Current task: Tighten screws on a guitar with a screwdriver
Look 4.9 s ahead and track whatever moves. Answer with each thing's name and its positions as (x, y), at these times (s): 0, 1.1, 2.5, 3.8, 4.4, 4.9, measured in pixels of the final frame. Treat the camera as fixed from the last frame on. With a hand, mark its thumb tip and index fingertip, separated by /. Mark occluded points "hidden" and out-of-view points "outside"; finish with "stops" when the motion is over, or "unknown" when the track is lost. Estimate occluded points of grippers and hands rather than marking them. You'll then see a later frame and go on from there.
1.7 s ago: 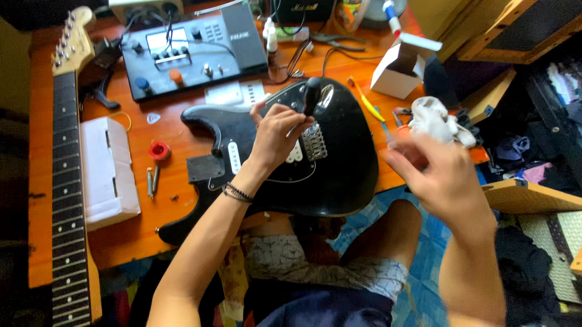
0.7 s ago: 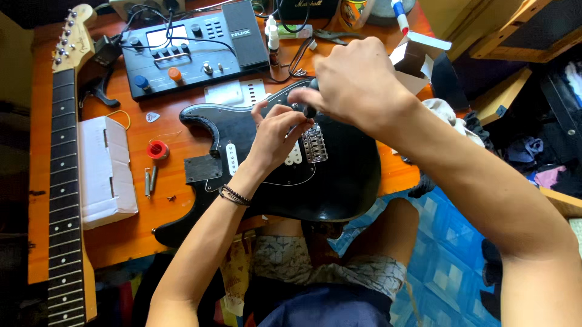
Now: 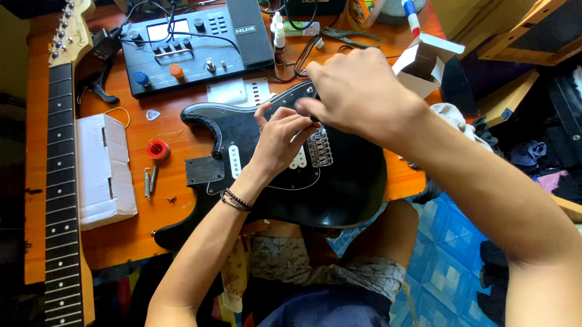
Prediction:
right hand: (293, 98)/(336, 87) (294, 93)/(342, 94) (296, 87)/(331, 93) (315, 115)/(328, 96) (307, 111)/(337, 95) (314, 112)/(327, 103)

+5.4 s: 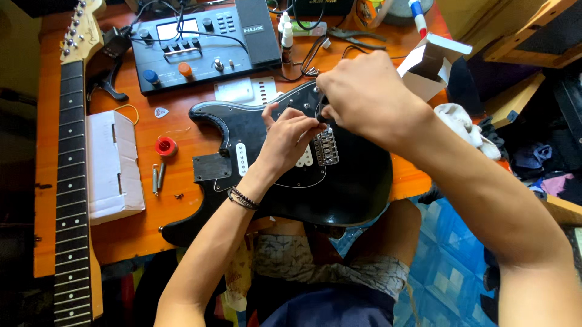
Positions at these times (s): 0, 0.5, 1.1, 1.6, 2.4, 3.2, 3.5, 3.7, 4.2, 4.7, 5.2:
black-handled screwdriver: (324, 109) (326, 114) (321, 115) (324, 110) (322, 107) (388, 23) (329, 28) (310, 51) (302, 55) (306, 58) (311, 42)
left hand: (321, 131)/(323, 130) (322, 132)/(322, 132) (320, 130)/(317, 138) (321, 131)/(322, 132) (316, 147)/(323, 126) (332, 167)/(330, 127) (330, 166)/(327, 127) (327, 167)/(325, 128) (328, 165)/(327, 121) (318, 168)/(321, 114) (320, 167)/(322, 115)
right hand: (326, 114)/(333, 97) (310, 106)/(349, 108) (309, 108)/(333, 94) (318, 114)/(337, 95) (319, 109)/(333, 100) outside/(408, 5) (326, 31)/(323, 31) (305, 58)/(301, 53) (299, 62)/(295, 55) (296, 63)/(298, 60) (300, 58)/(300, 50)

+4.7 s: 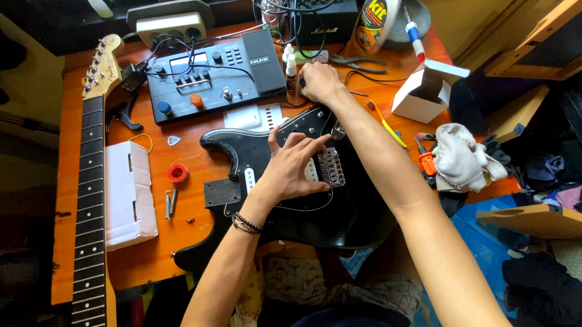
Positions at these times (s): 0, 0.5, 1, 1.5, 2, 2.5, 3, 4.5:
black-handled screwdriver: (311, 83) (315, 68) (321, 80) (329, 76) (346, 148) (369, 168) (365, 166) (354, 156)
left hand: (326, 190)/(327, 137) (328, 189)/(328, 138) (328, 190)/(328, 139) (320, 189)/(331, 144) (320, 192)/(329, 155) (324, 187)/(331, 151) (312, 173)/(329, 147) (333, 191)/(329, 182)
right hand: (302, 87)/(304, 84) (306, 83)/(305, 76) (312, 100)/(316, 91) (322, 87)/(328, 84) (336, 161)/(331, 151) (331, 183)/(337, 180) (326, 183)/(335, 177) (342, 179)/(340, 150)

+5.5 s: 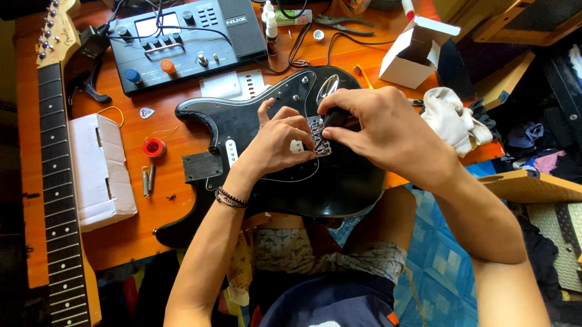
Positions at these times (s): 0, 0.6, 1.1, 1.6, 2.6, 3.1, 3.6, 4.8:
black-handled screwdriver: (334, 120) (330, 131) (327, 131) (319, 130) (321, 130) (316, 128) stops
left hand: (317, 159)/(314, 154) (316, 158)/(314, 154) (313, 156)/(313, 155) (312, 155)/(312, 155) (311, 150)/(302, 149) (313, 152)/(312, 153) stops
right hand: (323, 134)/(319, 111) (325, 144)/(314, 127) (325, 150)/(314, 135) (312, 135)/(320, 118) (302, 136)/(322, 121) (309, 133)/(314, 116) (307, 133)/(317, 119) (310, 143)/(320, 130)

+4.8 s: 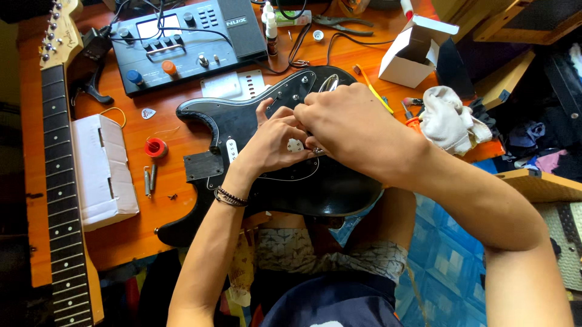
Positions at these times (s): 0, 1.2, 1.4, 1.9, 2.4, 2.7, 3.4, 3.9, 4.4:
right hand: (309, 142)/(319, 129) (302, 136)/(337, 127) (321, 123)/(341, 126) (313, 130)/(330, 125) (313, 139)/(316, 123) (297, 111)/(330, 117) (316, 125)/(326, 122) (305, 134)/(326, 117) (316, 133)/(318, 119)

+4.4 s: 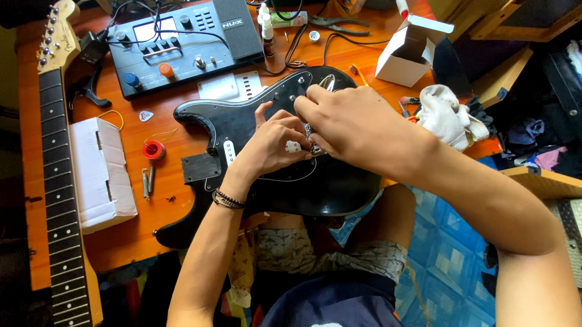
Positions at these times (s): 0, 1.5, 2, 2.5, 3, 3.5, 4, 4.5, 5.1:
right hand: (312, 133)/(313, 119) (301, 125)/(330, 125) (327, 133)/(315, 131) (298, 125)/(335, 123) (308, 143)/(315, 123) (298, 131)/(325, 106) (305, 141)/(320, 122) (322, 136)/(318, 122) (306, 146)/(311, 118)

